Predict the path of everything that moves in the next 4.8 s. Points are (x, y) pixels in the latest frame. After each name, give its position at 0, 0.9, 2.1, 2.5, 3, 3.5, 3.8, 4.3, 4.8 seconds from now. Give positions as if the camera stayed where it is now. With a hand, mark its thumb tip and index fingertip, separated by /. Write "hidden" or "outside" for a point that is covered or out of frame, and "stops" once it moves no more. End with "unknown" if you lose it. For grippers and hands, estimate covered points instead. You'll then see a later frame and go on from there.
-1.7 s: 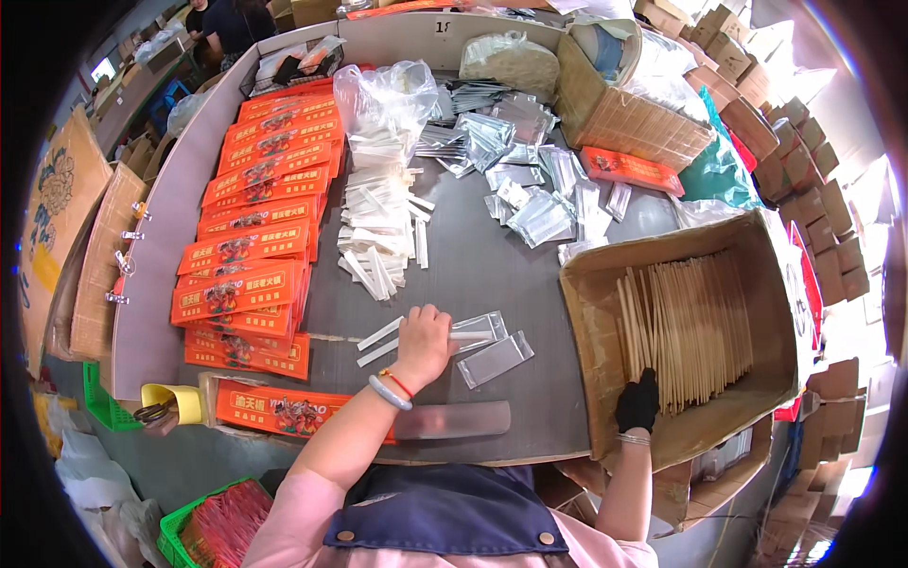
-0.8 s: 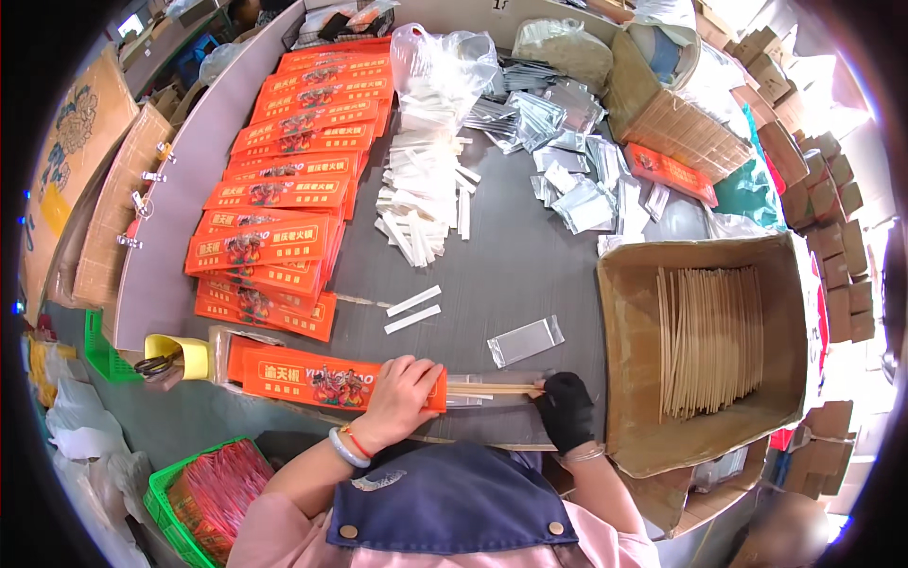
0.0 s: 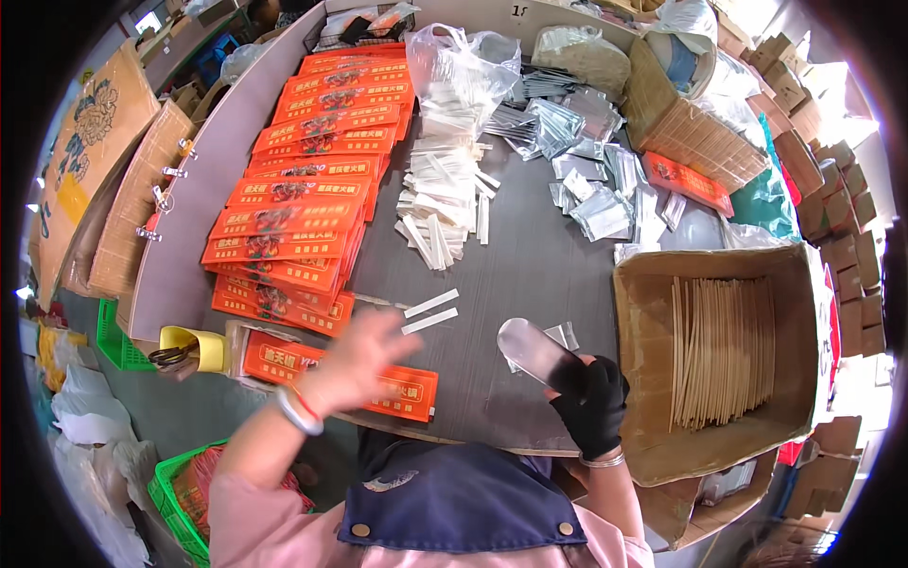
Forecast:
flat metal guide blade: (539, 355) (517, 371) (517, 398) (517, 398) (517, 398) (517, 398) (517, 398) (507, 370) (466, 400)
orange chopstick sleeve: (333, 373) (333, 373) (333, 373) (333, 373) (341, 377) (358, 380) (363, 378) (275, 265) (279, 238)
pair of wooden chopsticks: hidden hidden (675, 331) (672, 336) (646, 333) (497, 391) hidden hidden hidden
white toothpick packet: (430, 321) (430, 321) (439, 314) (456, 350) (477, 394) hidden hidden hidden hidden
clear plastic packet: (556, 339) (556, 339) (556, 339) (549, 342) (494, 398) hidden hidden hidden hidden
left hand: (387, 383)/(412, 344) (291, 208)/(309, 173) (438, 321)/(434, 319) (527, 348)/(522, 338) (459, 407)/(461, 383) (450, 420)/(459, 371) (458, 406)/(474, 371) (386, 321)/(384, 288) (435, 396)/(398, 335)
right hand: (552, 393)/(580, 363) (537, 406)/(560, 374) (651, 380)/(668, 374) (664, 390)/(674, 386) (653, 391)/(656, 386) (520, 399)/(519, 390) (472, 402)/(485, 379) (531, 410)/(556, 372) (478, 427)/(491, 387)

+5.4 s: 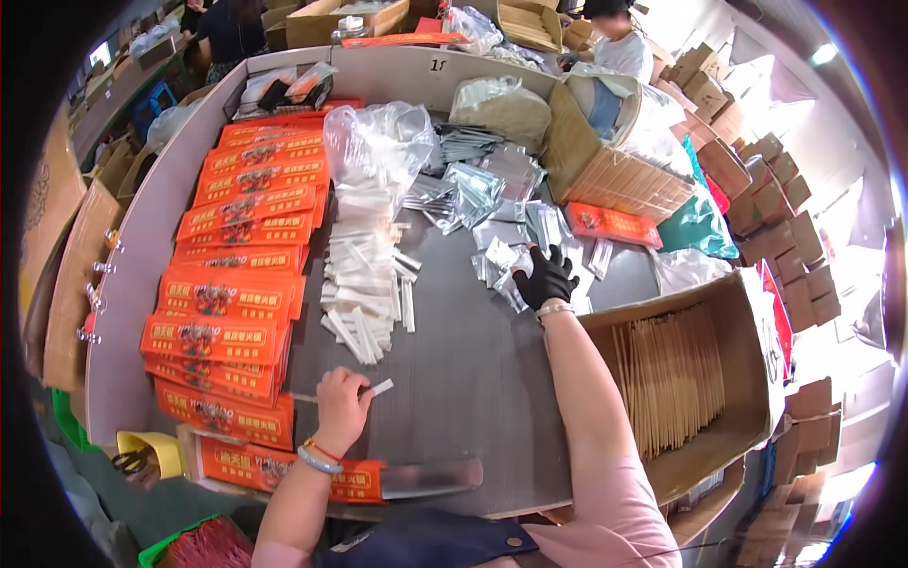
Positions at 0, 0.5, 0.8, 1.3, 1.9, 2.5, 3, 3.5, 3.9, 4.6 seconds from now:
orange chopstick sleeve: (284, 471) (284, 471) (284, 471) (284, 471) (284, 471) (284, 471) (297, 472) (292, 470) (298, 469) (310, 472)
pair of wooden chopsticks: hidden hidden hidden hidden hidden hidden hidden hidden (555, 399) (436, 466)
white toothpick packet: (377, 389) (377, 384) (381, 392) (378, 405) (374, 420) (371, 400) (421, 471) (420, 476) hidden hidden
bunch of clear plastic packets: (514, 270) (491, 292) (457, 330) (457, 356) stops
clear plastic packet: hidden hidden (434, 364) (424, 397) (378, 396) (370, 401) (426, 473) (423, 476) (433, 470) hidden
left hand: (368, 395)/(364, 385) (365, 392)/(361, 389) (371, 400)/(367, 396) (411, 407)/(407, 401) (363, 417)/(355, 407) (351, 407)/(346, 399) (401, 477)/(402, 468) (400, 480)/(399, 473) (411, 477)/(411, 465) (404, 498)/(402, 455)
right hand: (514, 275)/(536, 247) (491, 270)/(524, 261) (454, 337)/(486, 313) (512, 372)/(521, 361) (532, 404)/(543, 385) (662, 366)/(689, 360) (624, 363)/(652, 356) (573, 429)/(598, 416) (576, 442)/(580, 440) (469, 471)/(465, 460)

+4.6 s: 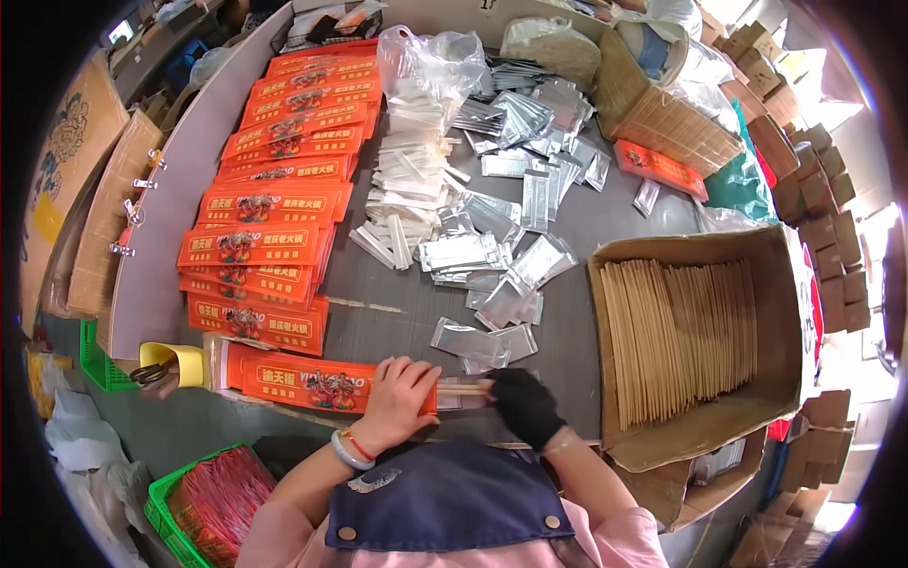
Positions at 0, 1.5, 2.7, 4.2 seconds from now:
orange chopstick sleeve: (335, 386) (253, 279) (253, 279) hidden
left hand: (429, 419)/(433, 371) (394, 303)/(386, 266) (456, 374)/(449, 357) (418, 396)/(374, 342)
right hand: (498, 397)/(496, 384) (490, 395)/(507, 355) (608, 387)/(609, 375) (498, 420)/(518, 379)

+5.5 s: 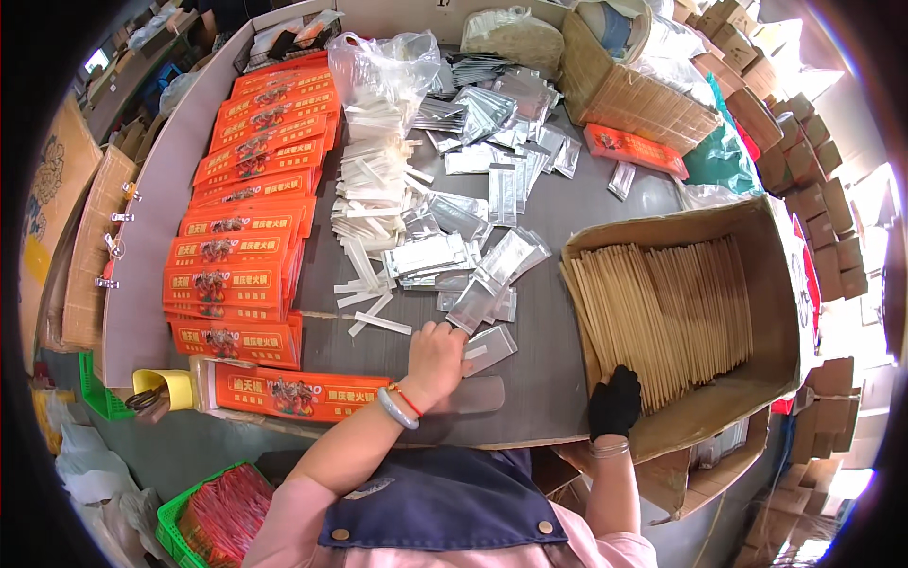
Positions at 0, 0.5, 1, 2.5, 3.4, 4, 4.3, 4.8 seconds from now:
flat metal guide blade: (465, 396) (465, 396) (465, 396) (424, 409) (445, 398) (445, 398) (445, 398) (461, 360)
orange chopstick sleeve: (301, 396) (301, 396) (308, 400) (217, 279) (217, 279) (217, 279) (217, 279) hidden
orange chopstick sleeve: hidden hidden hidden (301, 396) (300, 397) (308, 399) (328, 395) (214, 306)
pair of wooden chopsticks: hidden (606, 306) (452, 397) hidden hidden hidden hidden hidden
pair of wooden chopsticks: hidden hidden hidden hidden (595, 316) (450, 403) (446, 390) hidden
clear plastic packet: (487, 349) (487, 345) (439, 398) hidden hidden hidden hidden hidden
clear plastic packet: hidden hidden (475, 347) (475, 347) (480, 347) (427, 407) hidden hidden
left hand: (468, 361)/(462, 347) (465, 359)/(458, 349) (411, 426)/(407, 381) (397, 404)/(351, 348) (460, 355)/(452, 347) (407, 427)/(405, 383) (419, 415)/(419, 372) (318, 325)/(320, 301)
right hand: (605, 383)/(612, 382) (620, 377)/(628, 368) (507, 401)/(498, 390) (445, 433)/(456, 389) (605, 379)/(614, 377) (491, 409)/(488, 398) (461, 402)/(464, 381) (499, 397)/(520, 360)

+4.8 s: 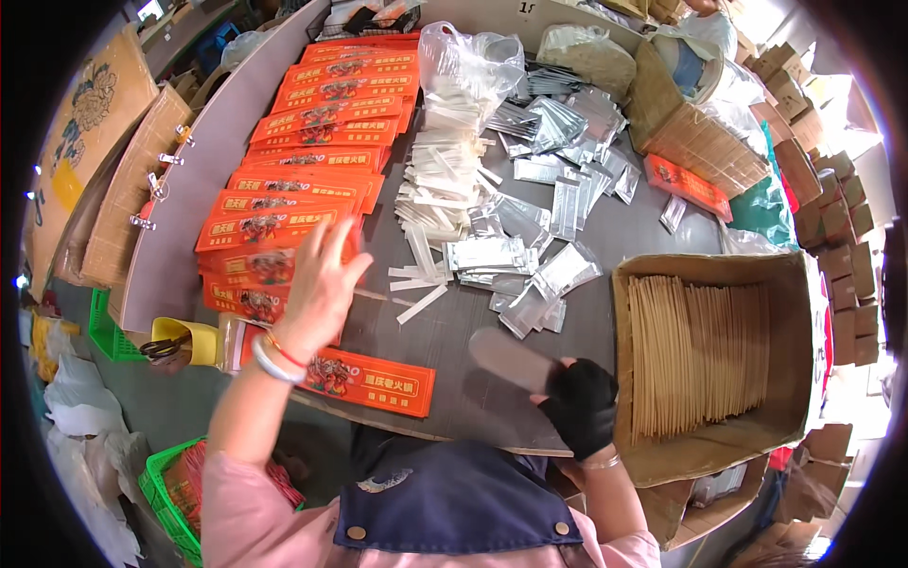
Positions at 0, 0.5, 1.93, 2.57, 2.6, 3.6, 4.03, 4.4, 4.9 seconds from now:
flat metal guide blade: (514, 361) (459, 401) (489, 394) (489, 394) (489, 394) (484, 399) stops
orange chopstick sleeve: (338, 376) (333, 371) (327, 371) (349, 376) (348, 375) (270, 227) stops
pair of wooden chopsticks: hidden hidden (599, 344) (484, 391) (491, 390) hidden hidden hidden hidden
wooden chopstick: hidden hidden (616, 336) (592, 380) (592, 380) (592, 380) (582, 354) hidden hidden
clear plastic packet: hidden hidden (477, 337) (477, 337) (477, 337) (477, 337) (477, 337) (482, 337) (487, 370)
left hand: (369, 303)/(377, 280) (430, 393)/(394, 331) (471, 334)/(466, 324) (446, 418)/(454, 376) (443, 416)/(452, 374) (431, 390)/(393, 330) (408, 299)/(406, 285) (453, 328)/(451, 322) (471, 381)/(466, 368)
right hand: (533, 402)/(560, 370) (463, 426)/(482, 384) (626, 391)/(627, 382) (522, 407)/(522, 393) (530, 407)/(533, 394) (511, 427)/(525, 386) (579, 385)/(601, 373) (632, 392)/(641, 391) (625, 392)/(627, 384)

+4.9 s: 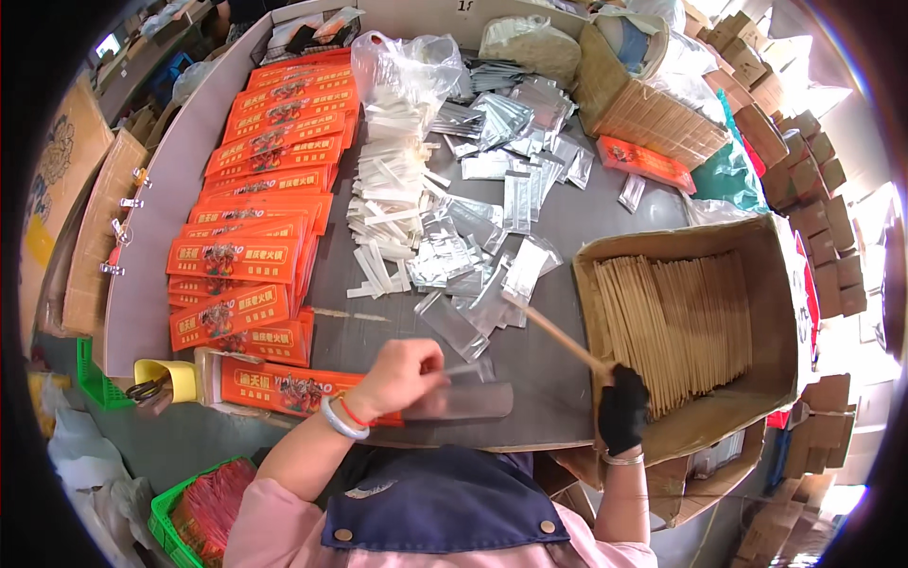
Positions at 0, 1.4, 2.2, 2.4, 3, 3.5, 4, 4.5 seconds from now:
flat metal guide blade: (460, 402) (465, 395) (423, 399) (456, 400) (456, 400) (456, 400) (450, 402) (464, 389)
orange chopstick sleeve: hidden (308, 393) (311, 388) (306, 395) (306, 395) (324, 396) (328, 398) (226, 273)
pair of wooden chopsticks: hidden hidden hidden hidden (606, 323) (461, 397) hidden hidden
clear plastic packet: (451, 325) (451, 325) (451, 325) (451, 325) (457, 344) (456, 393) hidden hidden
left hand: (444, 387)/(437, 374) (409, 402)/(365, 346) (403, 387)/(376, 333) (369, 306)/(361, 291) (436, 336)/(434, 326) (428, 430)/(431, 382) (420, 413)/(436, 394) (407, 401)/(366, 349)
right hand: (603, 379)/(605, 370) (482, 420)/(506, 380) (420, 423)/(429, 375) (549, 374)/(567, 349) (617, 383)/(625, 376) (488, 409)/(485, 393) (456, 416)/(469, 377) (488, 416)/(508, 375)

